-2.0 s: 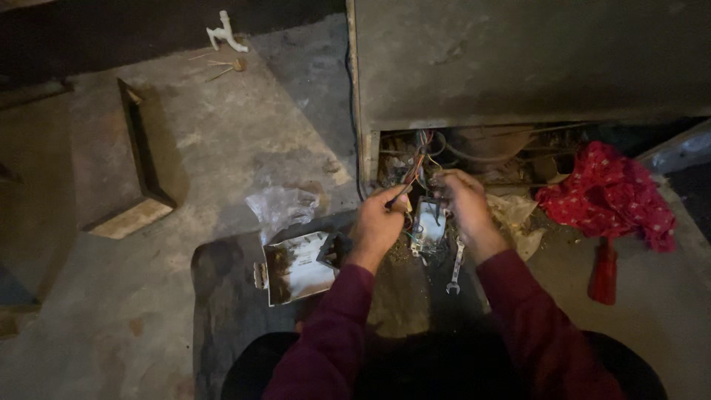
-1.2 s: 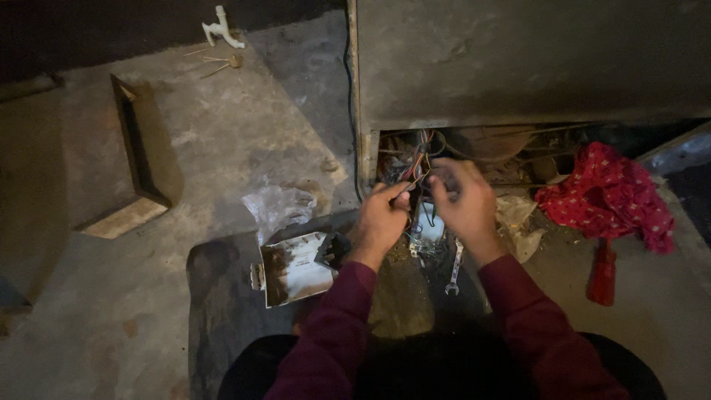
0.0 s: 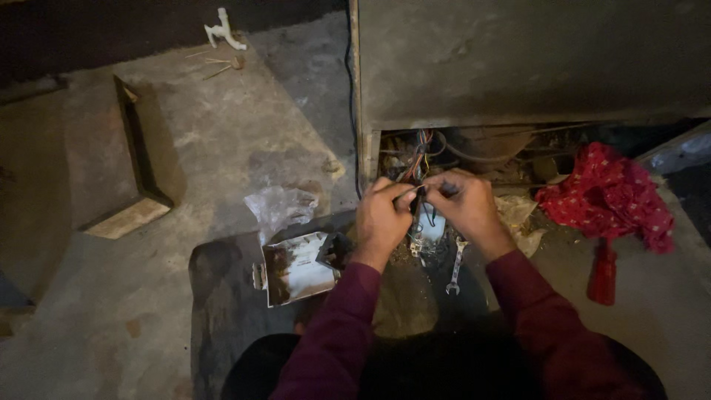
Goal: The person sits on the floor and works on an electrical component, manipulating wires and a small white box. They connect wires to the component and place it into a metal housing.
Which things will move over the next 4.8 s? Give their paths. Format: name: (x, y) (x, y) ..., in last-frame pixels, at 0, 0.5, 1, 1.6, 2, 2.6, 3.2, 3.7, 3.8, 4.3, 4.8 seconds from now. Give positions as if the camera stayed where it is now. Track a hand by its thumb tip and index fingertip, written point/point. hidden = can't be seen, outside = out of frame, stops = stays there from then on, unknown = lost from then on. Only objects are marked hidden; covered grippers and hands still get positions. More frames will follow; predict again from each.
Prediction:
left hand: (414, 196)/(413, 192) (416, 199)/(418, 192) (414, 193)/(418, 182) (391, 194)/(387, 173) (417, 204)/(422, 202) (425, 214)/(429, 208) (392, 192)/(398, 187) (401, 199)/(405, 195) (404, 201)/(409, 197) (414, 199)/(413, 199) (413, 194)/(411, 191)
right hand: (431, 191)/(428, 181) (429, 188)/(432, 177) (444, 191)/(443, 180) (451, 192)/(449, 188) (438, 221)/(436, 218) (430, 234)/(431, 234) (443, 251)/(446, 227) (428, 226)/(431, 212) (426, 225)/(429, 209) (429, 216)/(431, 209) (425, 215)/(426, 213)

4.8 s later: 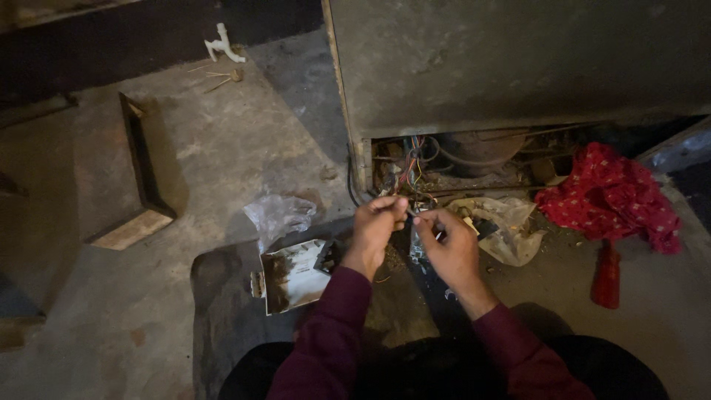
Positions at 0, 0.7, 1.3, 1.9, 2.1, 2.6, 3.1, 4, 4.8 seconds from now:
left hand: (406, 202)/(405, 198) (414, 200)/(409, 199) (397, 194)/(397, 190) (403, 188)/(401, 178) (404, 191)/(406, 181) (412, 185)/(412, 173) (407, 187)/(408, 180) (408, 187)/(409, 178) (414, 190)/(413, 180)
right hand: (418, 222)/(419, 220) (426, 205)/(430, 196) (419, 184)/(419, 176) (414, 184)/(413, 175) (419, 186)/(416, 180) (428, 178)/(422, 183) (425, 185)/(422, 175) (425, 183)/(425, 175) (425, 178)/(425, 171)

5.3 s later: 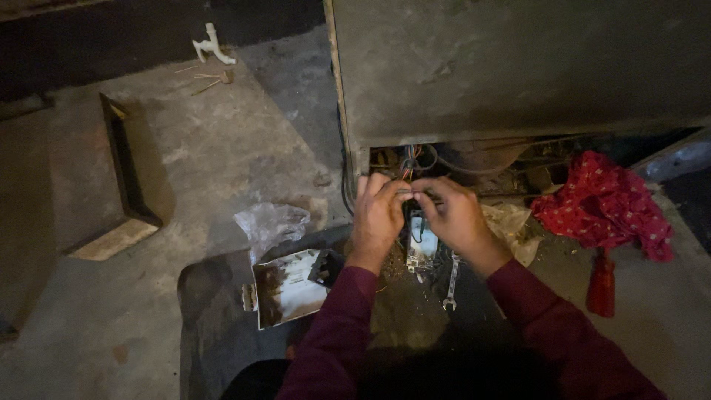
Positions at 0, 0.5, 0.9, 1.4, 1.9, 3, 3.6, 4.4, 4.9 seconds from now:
bundle of colored wires: (409, 167) (407, 167) (411, 169) (410, 169) (412, 170) (413, 176) (406, 181) (414, 189) (414, 189)
black plastic cover: (325, 268) (325, 268) (325, 268) (325, 268) (325, 268) (325, 268) (325, 268) (339, 257) (407, 277)
left hand: (404, 192)/(406, 185) (406, 194)/(408, 189) (411, 203)/(417, 194) (410, 201)/(415, 189) (410, 204)/(417, 193) (413, 216)/(420, 207) (382, 214)/(387, 185) (346, 270)/(344, 263) (396, 265)/(394, 257)
right hand: (417, 198)/(414, 186) (419, 194)/(421, 191) (426, 198)/(430, 203) (433, 202)/(437, 192) (428, 201)/(433, 194) (431, 210)/(435, 209) (429, 254)/(423, 251) (417, 281)/(417, 273) (402, 294)/(410, 245)

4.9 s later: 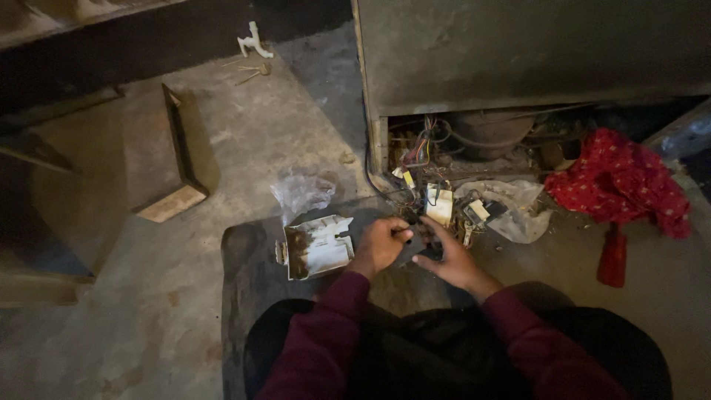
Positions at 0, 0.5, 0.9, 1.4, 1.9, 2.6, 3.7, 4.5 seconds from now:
black plastic cover: (418, 240) (422, 231) (413, 236) (415, 237) (416, 240) (424, 231) (398, 202) (398, 202)
black and cream relay: (483, 210) (483, 210) (483, 210) (483, 210) (483, 210) (483, 210) (466, 230) (469, 234)
left hand: (410, 233)/(408, 228) (399, 237)/(401, 223) (390, 248)/(392, 229) (392, 250)/(394, 231) (394, 253)/(397, 232) (414, 259)/(403, 217) (438, 248)/(424, 219) (434, 245)/(435, 228)
right hand: (415, 261)/(423, 217) (419, 250)/(430, 215) (415, 258)/(422, 220) (413, 259)/(419, 223) (413, 262)/(419, 222) (413, 259)/(418, 217) (475, 221)/(469, 224) (469, 235)/(463, 231)

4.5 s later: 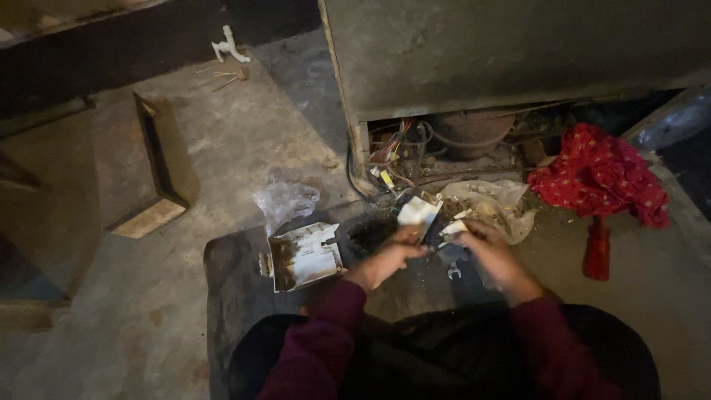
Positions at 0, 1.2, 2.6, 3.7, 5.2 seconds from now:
small white electrical box: (418, 216) (396, 225) (405, 229) (377, 227) (387, 226)
black and cream relay: (455, 236) (467, 222) (464, 221) (448, 222) (448, 223)
left hand: (421, 249)/(421, 231) (395, 238)/(377, 222) (406, 250)/(387, 217) (415, 254)/(409, 215) (425, 241)/(428, 205)
right hand: (456, 237)/(449, 233) (483, 207)/(474, 210) (449, 232)/(466, 211) (439, 233)/(452, 212) (456, 236)/(462, 215)

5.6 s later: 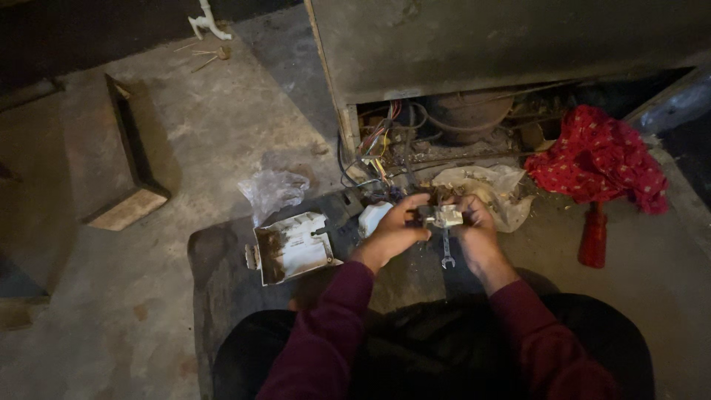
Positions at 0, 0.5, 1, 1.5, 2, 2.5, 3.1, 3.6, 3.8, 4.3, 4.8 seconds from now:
black and cream relay: (441, 216) (418, 232) (438, 240) (447, 253) (456, 269) (428, 236) (410, 213) (409, 192) (411, 190) (410, 192) (429, 201)
thick gray cable: (409, 139) (409, 139) (409, 139) (409, 139) (416, 164) (475, 144) (473, 135) (468, 134) (471, 133) (487, 132) (505, 134)
left hand: (427, 238)/(429, 200) (409, 214)/(414, 207) (437, 262)/(434, 232) (441, 264)/(439, 251) (444, 271)/(450, 271) (432, 235)/(421, 239) (420, 222)/(405, 208) (411, 211)/(400, 168) (418, 207)/(398, 162) (427, 213)/(412, 169) (427, 195)/(420, 187)
right hand: (446, 225)/(455, 210) (432, 250)/(431, 226) (446, 207)/(439, 218) (450, 213)/(443, 221) (435, 225)/(429, 242) (460, 208)/(461, 196) (438, 212)/(438, 202) (442, 208)/(446, 206) (447, 206)/(452, 200) (442, 209)/(446, 201) (435, 213)/(437, 188)

